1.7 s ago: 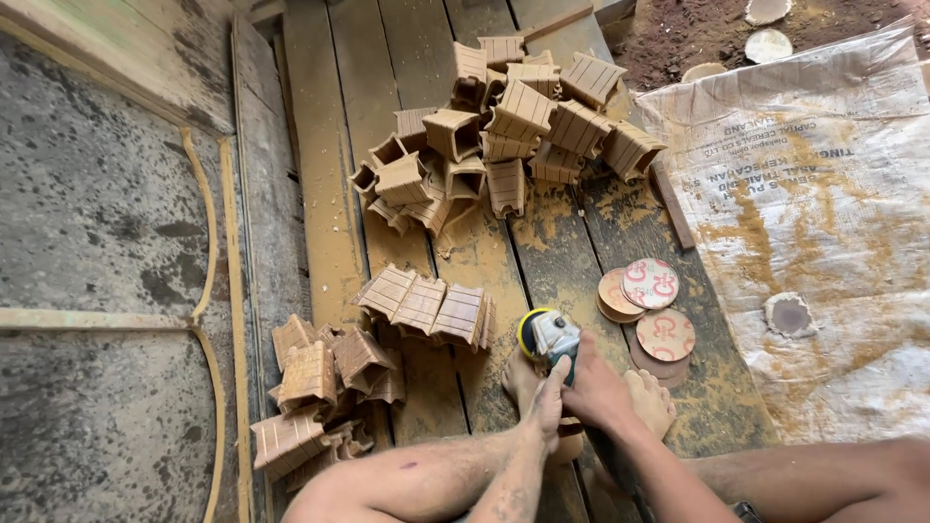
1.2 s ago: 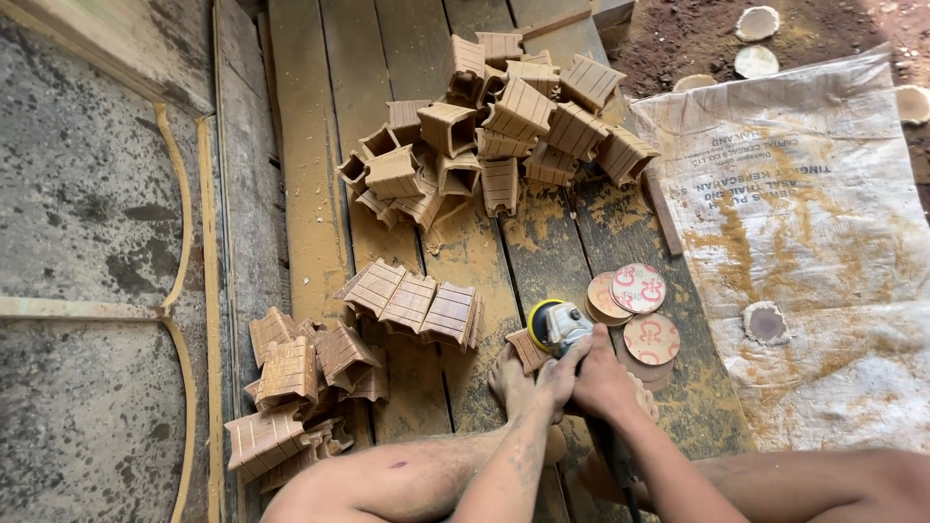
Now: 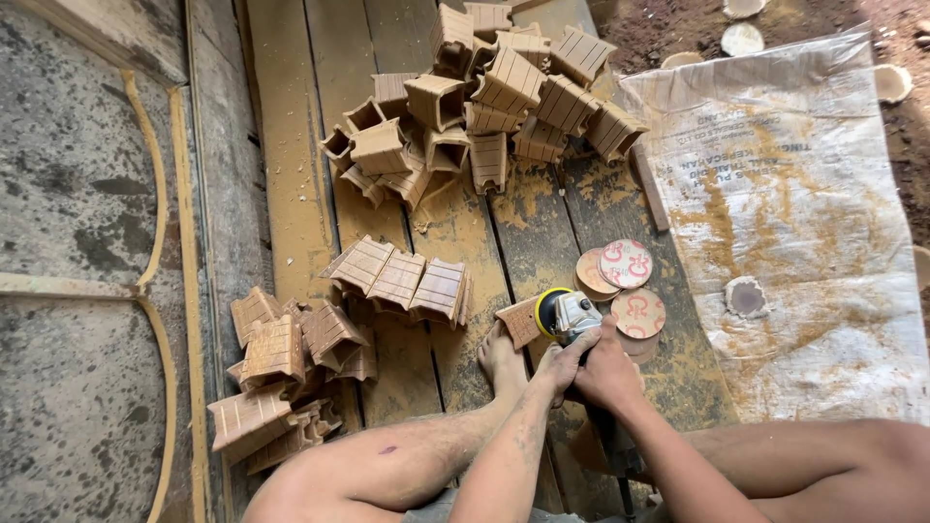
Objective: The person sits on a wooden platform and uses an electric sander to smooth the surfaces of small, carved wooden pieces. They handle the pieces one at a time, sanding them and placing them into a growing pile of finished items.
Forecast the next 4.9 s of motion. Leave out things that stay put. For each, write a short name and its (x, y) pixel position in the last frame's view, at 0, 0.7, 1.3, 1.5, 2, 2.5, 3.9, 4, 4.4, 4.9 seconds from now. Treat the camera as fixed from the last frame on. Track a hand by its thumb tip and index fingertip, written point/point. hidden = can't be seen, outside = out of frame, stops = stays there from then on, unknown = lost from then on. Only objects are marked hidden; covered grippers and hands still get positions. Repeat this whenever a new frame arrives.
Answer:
electric sander with yellow disc: (575, 321) (534, 322) (596, 330) (583, 332) (536, 344) (553, 341) (548, 356) (565, 342) (536, 346) (605, 341)
grooved hollow wooden piece: (520, 321) (524, 338) (526, 347) (528, 345) (517, 347) (506, 350) (506, 350) (506, 350) (517, 344) (530, 337)
left hand: (610, 328)/(590, 338) (551, 327)/(526, 323) (515, 341)/(524, 327) (514, 331)/(521, 331) (559, 344)/(560, 352) (593, 337)/(570, 357) (570, 363)/(563, 363) (598, 345)/(573, 359) (569, 346)/(549, 356) (538, 358)/(518, 317)
right hand: (563, 353)/(598, 320) (520, 360)/(562, 307) (580, 358)/(622, 318) (571, 360)/(611, 317) (533, 376)/(564, 336) (542, 363)/(563, 341) (535, 390)/(569, 343) (555, 363)/(582, 357) (531, 376)/(566, 332) (577, 366)/(633, 327)

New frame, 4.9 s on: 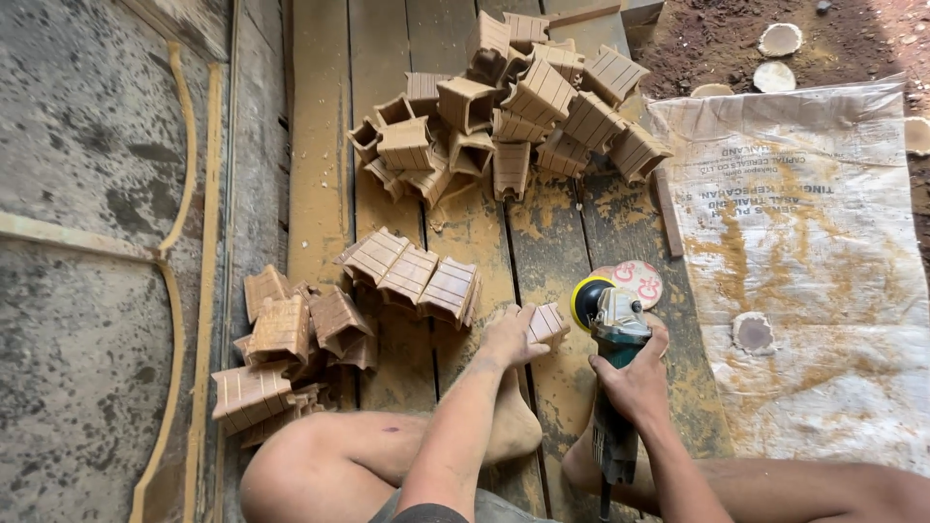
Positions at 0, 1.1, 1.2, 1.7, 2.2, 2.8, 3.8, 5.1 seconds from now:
electric sander with yellow disc: (620, 334) (573, 333) (560, 334) (567, 335) (552, 354) (574, 339) (624, 343) (605, 324)
grooved hollow wooden piece: (545, 325) (519, 342) (519, 342) (519, 342) (519, 342) (519, 342) (556, 354) (343, 243)
left hand: (549, 351)/(532, 309) (612, 329)/(572, 350) (595, 326)/(559, 348) (603, 332)/(577, 357) (593, 349)/(562, 370) (592, 348)/(590, 353) (533, 348)/(539, 338) (335, 257)/(325, 245)
right hand: (591, 355)/(650, 324) (570, 358)/(600, 329) (557, 360)/(588, 328) (557, 367)/(590, 337) (551, 393)/(578, 355) (562, 373)/(598, 339) (598, 366)/(651, 337) (580, 347)/(635, 322)

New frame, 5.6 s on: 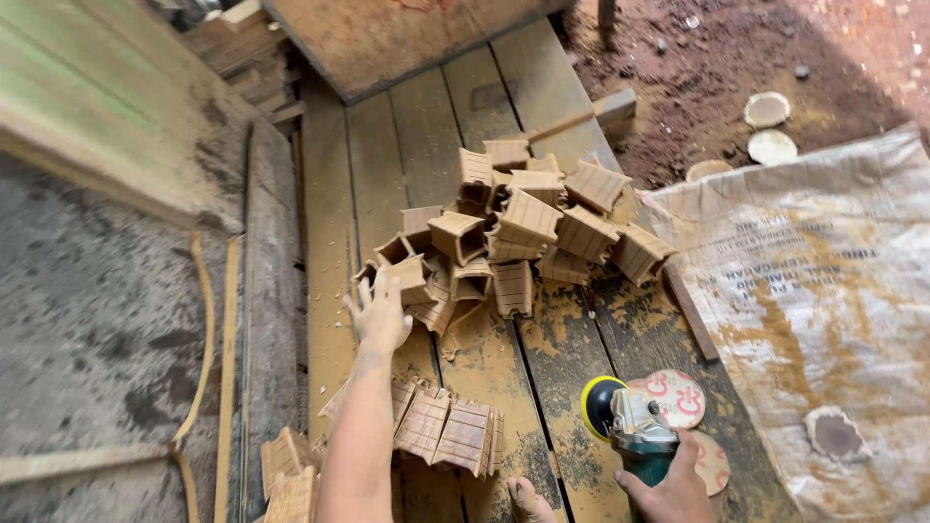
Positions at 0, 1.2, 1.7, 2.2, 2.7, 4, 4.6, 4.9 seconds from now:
electric sander with yellow disc: (642, 436) (634, 440) (578, 441) (591, 441) (585, 445) (592, 444) (575, 466) (642, 462)
grooved hollow wooden piece: (407, 279) (551, 444) (546, 454) (540, 466) stops
left hand: (407, 320)/(395, 280) (538, 448)/(528, 440) (575, 460)/(578, 472) (629, 441)/(609, 467) (619, 448)/(595, 459) (629, 449)/(614, 457) (593, 482)/(532, 449) (604, 461)/(584, 453)
right hand: (618, 472)/(680, 431) (612, 469)/(666, 426) (573, 486)/(606, 419) (595, 476)/(623, 437) (589, 490)/(617, 442) (590, 464)/(610, 475) (563, 510)/(608, 446) (629, 498)/(675, 452)

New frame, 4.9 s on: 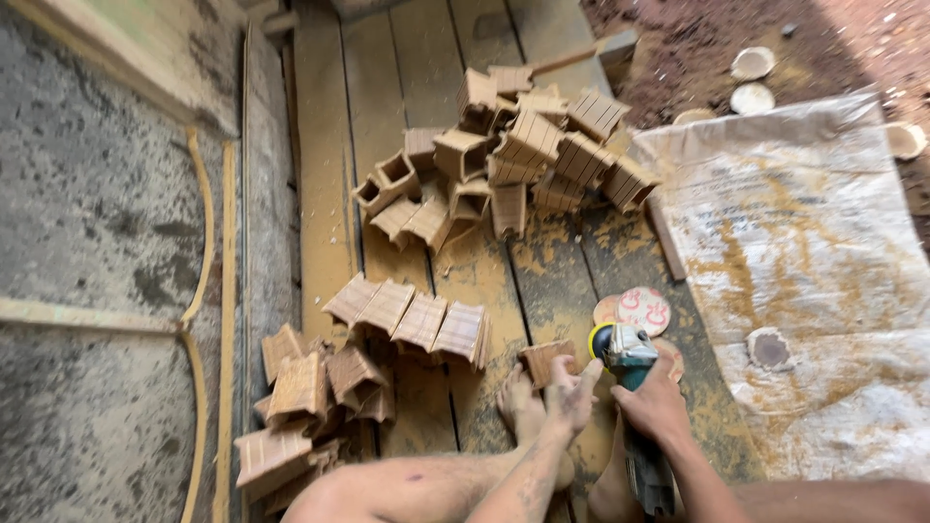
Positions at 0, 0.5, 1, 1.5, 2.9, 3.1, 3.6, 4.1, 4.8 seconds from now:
electric sander with yellow disc: (631, 362) (636, 375) (612, 372) (544, 362) (567, 370) (569, 373) (560, 373) (620, 376) (579, 375)
grooved hollow wooden piece: (549, 362) (554, 378) (553, 375) hidden (522, 370) (522, 370) (522, 370) (543, 376) (532, 386)
left hand: (596, 361)/(575, 361) (543, 372)/(548, 357) (540, 369)/(541, 369) (574, 354)/(537, 371) (587, 377)/(589, 380) (588, 380)/(590, 387) (581, 383)/(520, 376) (556, 402)/(530, 358) (520, 386)/(513, 368)
right hand: (617, 390)/(659, 354) (616, 402)/(664, 360) (598, 402)/(639, 363) (539, 406)/(572, 358) (557, 406)/(584, 367) (561, 409)/(602, 361) (552, 409)/(562, 381) (601, 403)/(648, 364) (568, 405)/(609, 358)

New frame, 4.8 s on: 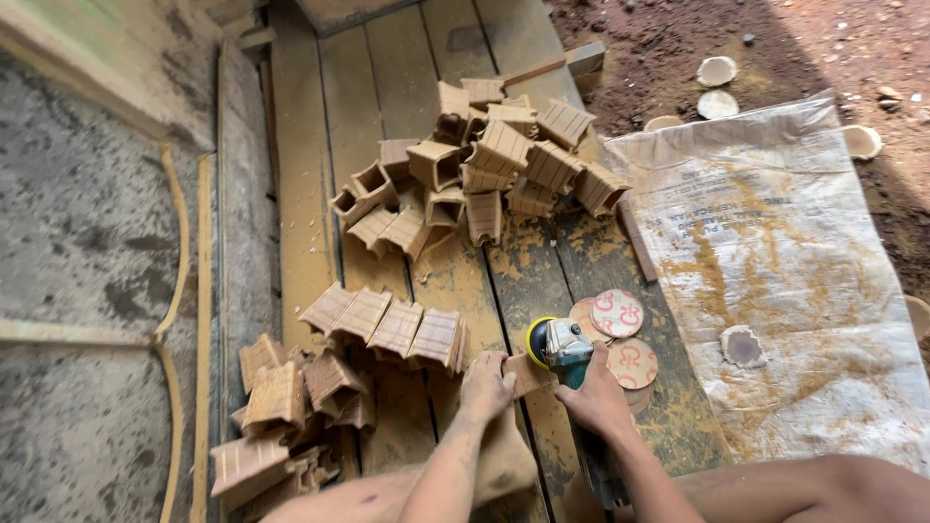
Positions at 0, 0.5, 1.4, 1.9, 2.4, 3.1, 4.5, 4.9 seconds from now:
electric sander with yellow disc: (570, 359) (538, 360) (552, 364) (566, 361) (570, 362) (528, 366) (525, 370) (536, 368)
left hand: (512, 373)/(506, 357) (565, 351)/(542, 373) (584, 364)/(560, 378) (586, 370)/(589, 375) (591, 373)/(593, 379) (552, 374)/(517, 370) (544, 370)/(550, 382) (558, 365)/(521, 372)
right hand: (559, 388)/(598, 341) (532, 395)/(565, 353) (548, 399)/(574, 369) (555, 395)/(597, 357) (562, 399)/(609, 355) (521, 409)/(554, 362) (521, 407)/(555, 354) (541, 392)/(564, 359)

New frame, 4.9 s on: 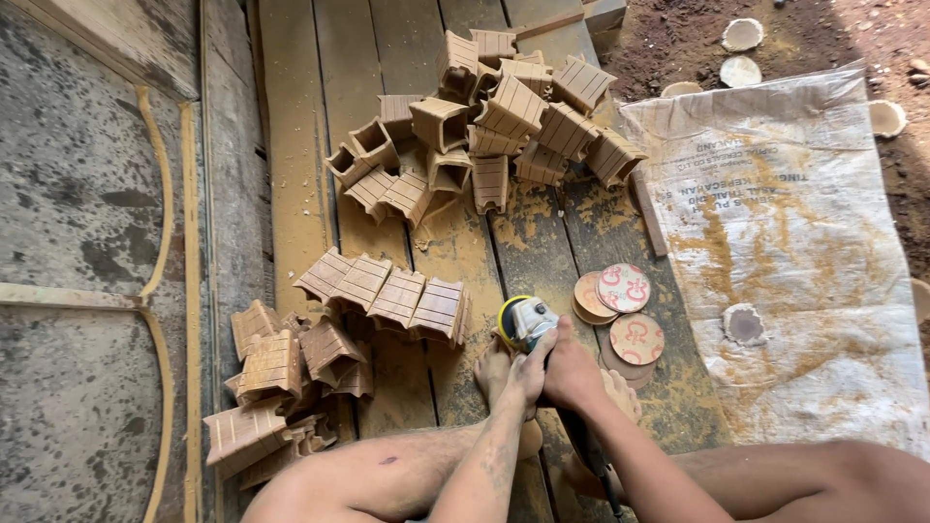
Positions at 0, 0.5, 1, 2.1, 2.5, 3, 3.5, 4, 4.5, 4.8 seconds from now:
electric sander with yellow disc: (536, 328) (537, 340) (543, 342) (550, 326) (613, 324) (609, 324) (609, 330) (600, 329) (597, 321) (597, 309)
grooved hollow wooden piece: (515, 320) (515, 320) (515, 320) (515, 320) (528, 339) (526, 328) (338, 272) (319, 279) (304, 277) (296, 275)
left hand: (561, 325)/(520, 332) (564, 332)/(548, 354) (562, 349)/(560, 352) (560, 337)/(549, 355) (522, 350)/(510, 316) (527, 352)/(515, 321) (344, 288)/(317, 285) (328, 297)/(303, 272) (379, 234)/(350, 198) (416, 211)/(380, 185)
right hand: (540, 352)/(564, 321) (546, 367)/(563, 337) (528, 373)/(573, 329) (541, 355)/(575, 320) (591, 344)/(645, 318) (584, 349)/(634, 320) (583, 351)/(641, 323) (578, 351)/(631, 322) (575, 345)/(629, 314) (576, 329)/(624, 303)

